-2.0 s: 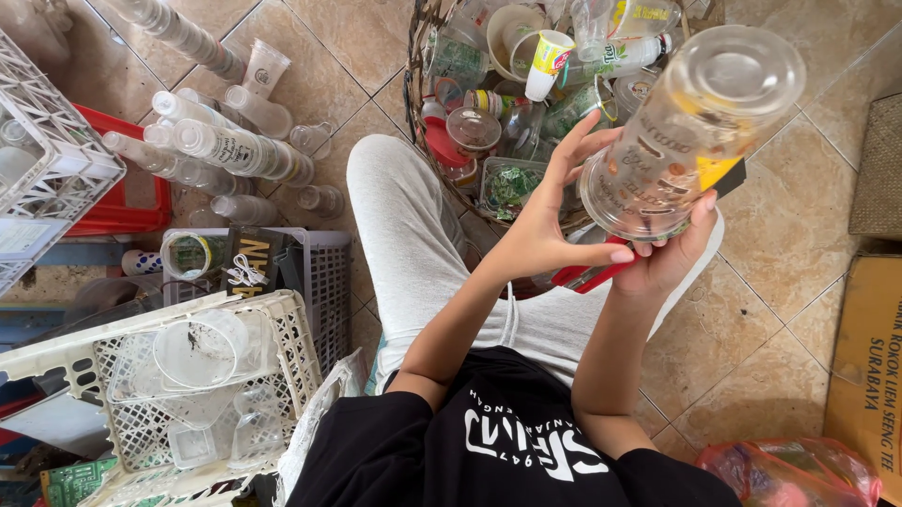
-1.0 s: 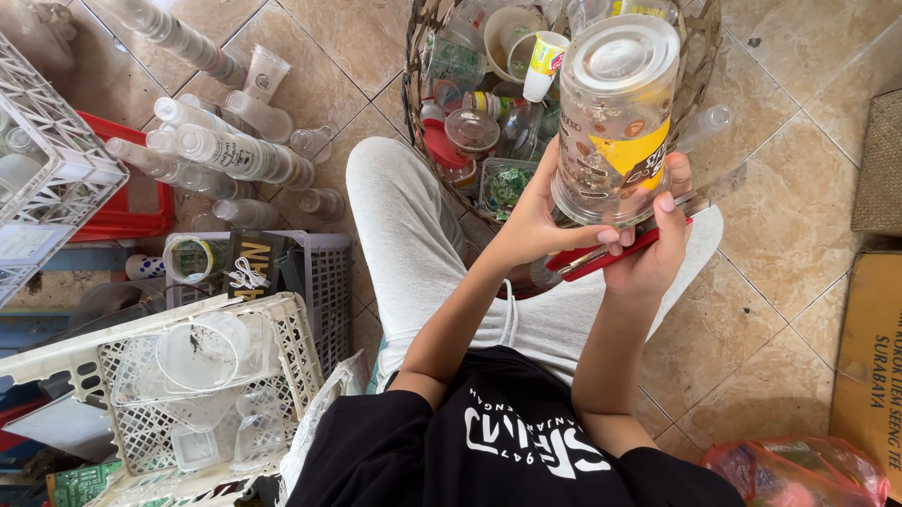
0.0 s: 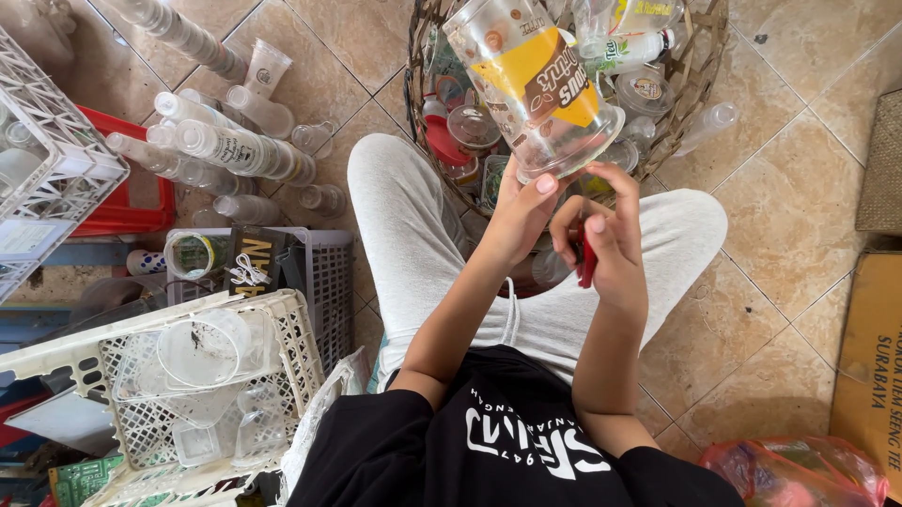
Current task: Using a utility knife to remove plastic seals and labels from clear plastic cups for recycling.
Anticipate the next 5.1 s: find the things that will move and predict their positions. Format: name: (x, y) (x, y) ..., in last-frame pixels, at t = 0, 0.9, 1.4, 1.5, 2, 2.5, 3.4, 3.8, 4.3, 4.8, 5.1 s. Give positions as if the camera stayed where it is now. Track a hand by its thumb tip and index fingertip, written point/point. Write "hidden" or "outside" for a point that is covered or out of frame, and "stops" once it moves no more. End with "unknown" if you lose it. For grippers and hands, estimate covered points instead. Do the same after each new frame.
clear plastic cup with yellow and brown print: (536, 85) (539, 89) (537, 89) (534, 86) (529, 84) (487, 77) (629, 126) (653, 166) (670, 155) (663, 158) (653, 155)
red utility knife: (586, 251) (596, 254) (596, 248) (595, 245) (598, 238) (627, 207) (667, 221) (692, 227) (698, 230) (699, 228) (689, 217)
left hand: (549, 178)/(562, 120) (564, 189)/(560, 124) (562, 187)/(559, 129) (562, 186)/(559, 128) (557, 181)/(550, 123) (536, 163)/(502, 105) (574, 177)/(522, 97) (576, 191)/(570, 137) (575, 196)/(568, 145) (562, 180)/(559, 165) (564, 180)/(556, 167)
right hand: (595, 217)/(593, 171) (628, 208)/(598, 170) (621, 211)/(600, 172) (619, 210)/(598, 173) (611, 195)/(592, 157) (596, 173)/(601, 169) (676, 206)/(702, 146) (717, 210)/(751, 147) (744, 214)/(733, 189) (738, 202)/(735, 177) (734, 179)/(731, 164)

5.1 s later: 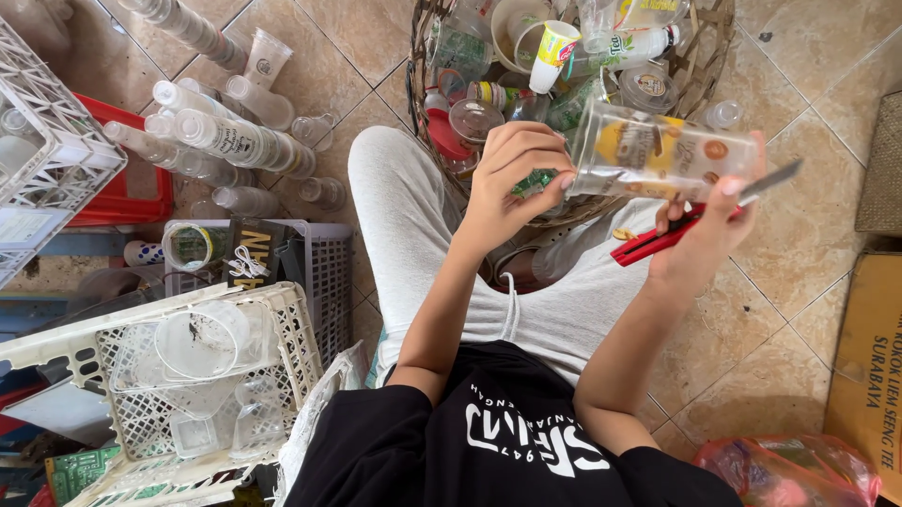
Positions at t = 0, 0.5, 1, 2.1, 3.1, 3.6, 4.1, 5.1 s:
clear plastic cup with yellow and brown print: (662, 155) (570, 146) (570, 139) (581, 89) (580, 131) (642, 151) (626, 158) (608, 162)
red utility knife: (696, 218) (645, 207) (633, 207) (601, 189) (614, 198) (697, 198) (686, 196) (673, 208)
left hand: (572, 179)/(565, 165) (577, 166)/(573, 155) (580, 174)/(575, 158) (567, 163)/(557, 152) (559, 158)/(551, 154) (475, 117)/(463, 119) (532, 170)/(523, 167) (544, 136)/(543, 107)
right hand: (743, 181)/(739, 166) (598, 172)/(623, 166) (585, 180)/(597, 175) (582, 168)/(591, 166) (583, 172)/(609, 167) (668, 169)/(692, 165) (654, 170)/(682, 165) (640, 173)/(666, 152)

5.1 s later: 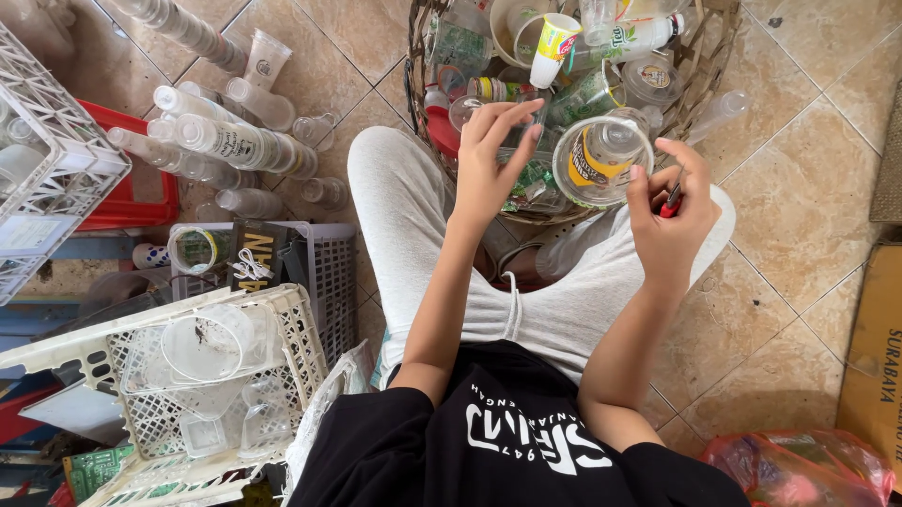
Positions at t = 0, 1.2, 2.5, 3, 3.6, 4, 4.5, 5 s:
clear plastic cup with yellow and brown print: (605, 156) (576, 186) (663, 137) (614, 135) (491, 122) (494, 135) (498, 149) (510, 149)
red utility knife: (671, 203) (635, 216) (690, 237) (644, 233) (588, 220) (600, 220) (598, 225) (613, 227)
left hand: (540, 131)/(538, 102) (569, 173)/(569, 156) (528, 163)/(490, 110) (578, 203)/(577, 121) (462, 163)/(516, 100) (446, 164)/(518, 89) (461, 172)/(523, 97) (471, 168)/(540, 106)
right hand: (638, 167)/(663, 146) (597, 191)/(614, 169) (697, 184)/(744, 185) (687, 177)/(708, 145) (611, 183)/(604, 148) (587, 212)/(591, 189) (578, 217)/(586, 209) (583, 212)/(595, 204)

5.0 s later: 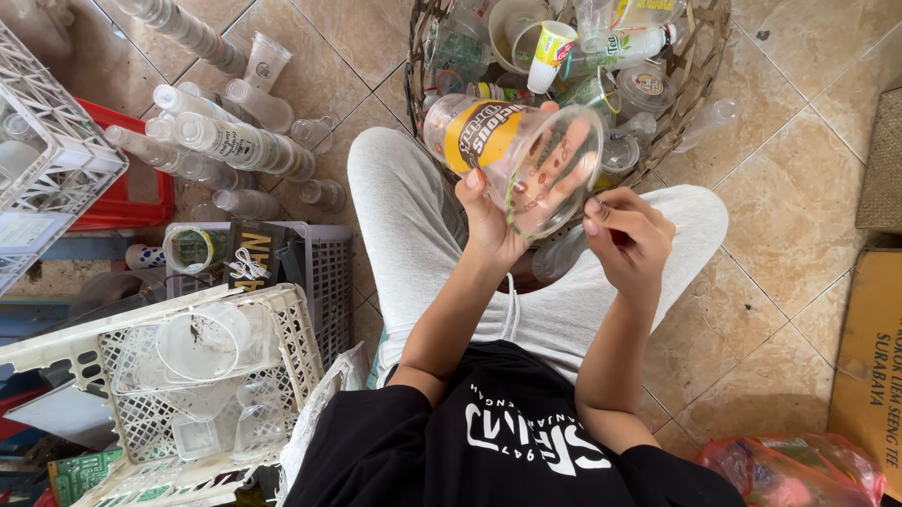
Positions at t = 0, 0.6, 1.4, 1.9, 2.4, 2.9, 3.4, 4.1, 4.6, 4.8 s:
clear plastic cup with yellow and brown print: (513, 151) (525, 146) (532, 144) (533, 147) (530, 147) (530, 137) (483, 122) (477, 119) (482, 120) (485, 120)
red utility knife: (613, 230) (613, 227) (618, 226) (600, 214) (612, 213) (619, 212) (589, 188) (580, 183) (591, 186) (588, 201)
left hand: (475, 169)/(542, 109) (478, 150)/(553, 112) (484, 140)/(553, 115) (483, 142)/(557, 120) (478, 141)/(553, 115) (489, 137)/(553, 108) (440, 122)/(507, 94) (432, 117)/(499, 87) (450, 125)/(513, 89) (458, 135)/(518, 90)
right hand: (584, 214)/(595, 206) (583, 217)/(593, 207) (596, 206)/(606, 197) (594, 219)/(621, 175) (592, 211)/(610, 182) (593, 196)/(604, 172) (576, 183)/(573, 160) (551, 182)/(561, 184) (580, 170)/(599, 134) (572, 196)/(578, 165)

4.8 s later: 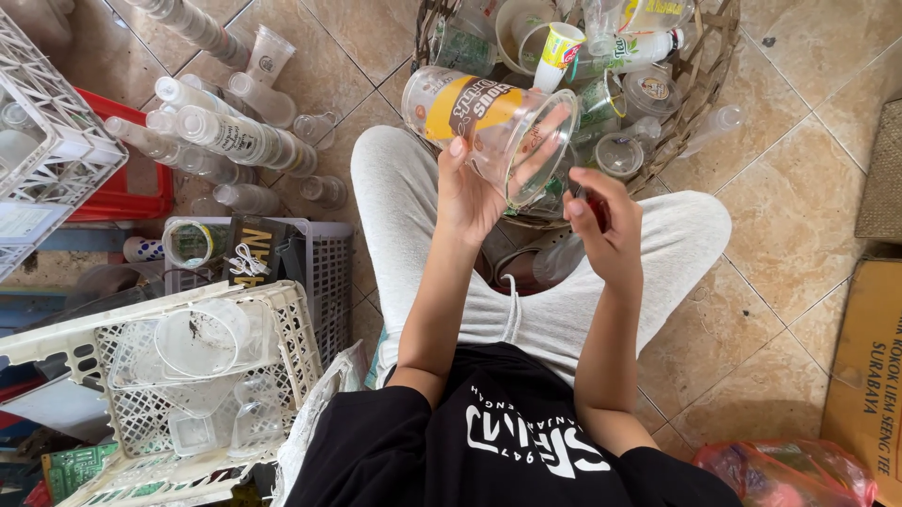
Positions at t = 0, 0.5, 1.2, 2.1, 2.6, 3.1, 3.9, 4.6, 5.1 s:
clear plastic cup with yellow and brown print: (490, 123) (512, 136) (513, 135) (489, 129) (493, 133) (496, 143) (517, 138) (522, 136) (523, 132)
red utility knife: (592, 204) (596, 217) (642, 204) (581, 223) (584, 230) (587, 218) (601, 211) stops
left hand: (463, 137)/(524, 93) (478, 137)/(545, 111) (466, 139)/(552, 114) (448, 171)/(544, 105) (464, 170)/(528, 96) (492, 177)/(541, 110) (508, 163)/(560, 120) (493, 146)/(566, 118) (496, 137)/(560, 117)
right hand: (575, 199)/(582, 169) (570, 203)/(577, 184) (633, 194)/(646, 174) (556, 221)/(556, 198) (558, 226)/(560, 206) (559, 203)/(566, 185) (575, 191)/(582, 175) stops

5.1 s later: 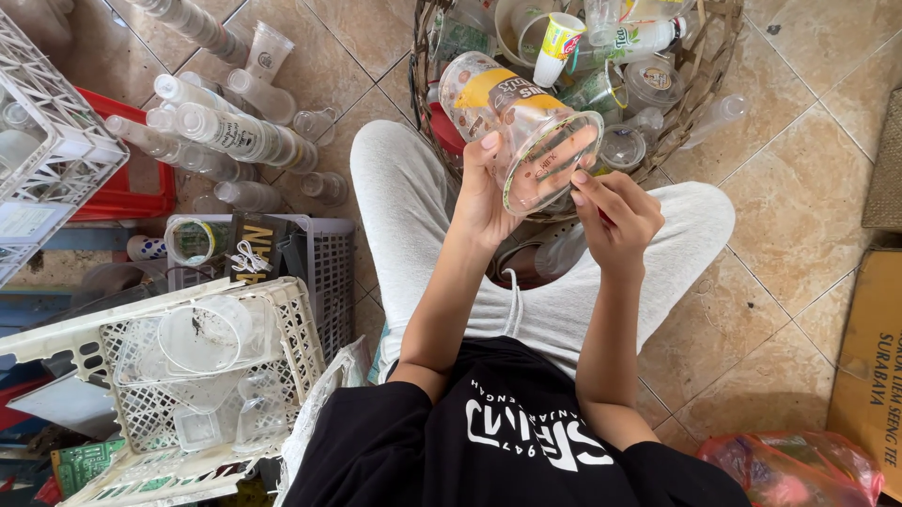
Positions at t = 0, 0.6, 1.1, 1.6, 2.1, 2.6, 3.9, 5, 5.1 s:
clear plastic cup with yellow and brown print: (520, 125) (518, 125) (519, 125) (458, 110) (457, 108) (479, 111) (457, 117) (506, 118) (508, 118)
red utility knife: (596, 206) (593, 196) (594, 185) (595, 198) (580, 179) (595, 202) (572, 175) (599, 195) (599, 200)
left hand: (493, 131)/(558, 110) (492, 127)/(548, 105) (494, 124)/(548, 125) (419, 107)/(480, 88) (415, 102)/(477, 84) (460, 118)/(511, 92) (451, 136)/(475, 77) (474, 127)/(531, 92) (473, 138)/(536, 88)
right hand: (573, 186)/(580, 174) (572, 184)/(577, 171) (583, 177)/(587, 164) (585, 164)/(581, 144) (554, 168)/(550, 162) (573, 161)/(567, 163) (550, 165)/(550, 170) (587, 187)/(611, 142) (576, 195)/(603, 150)

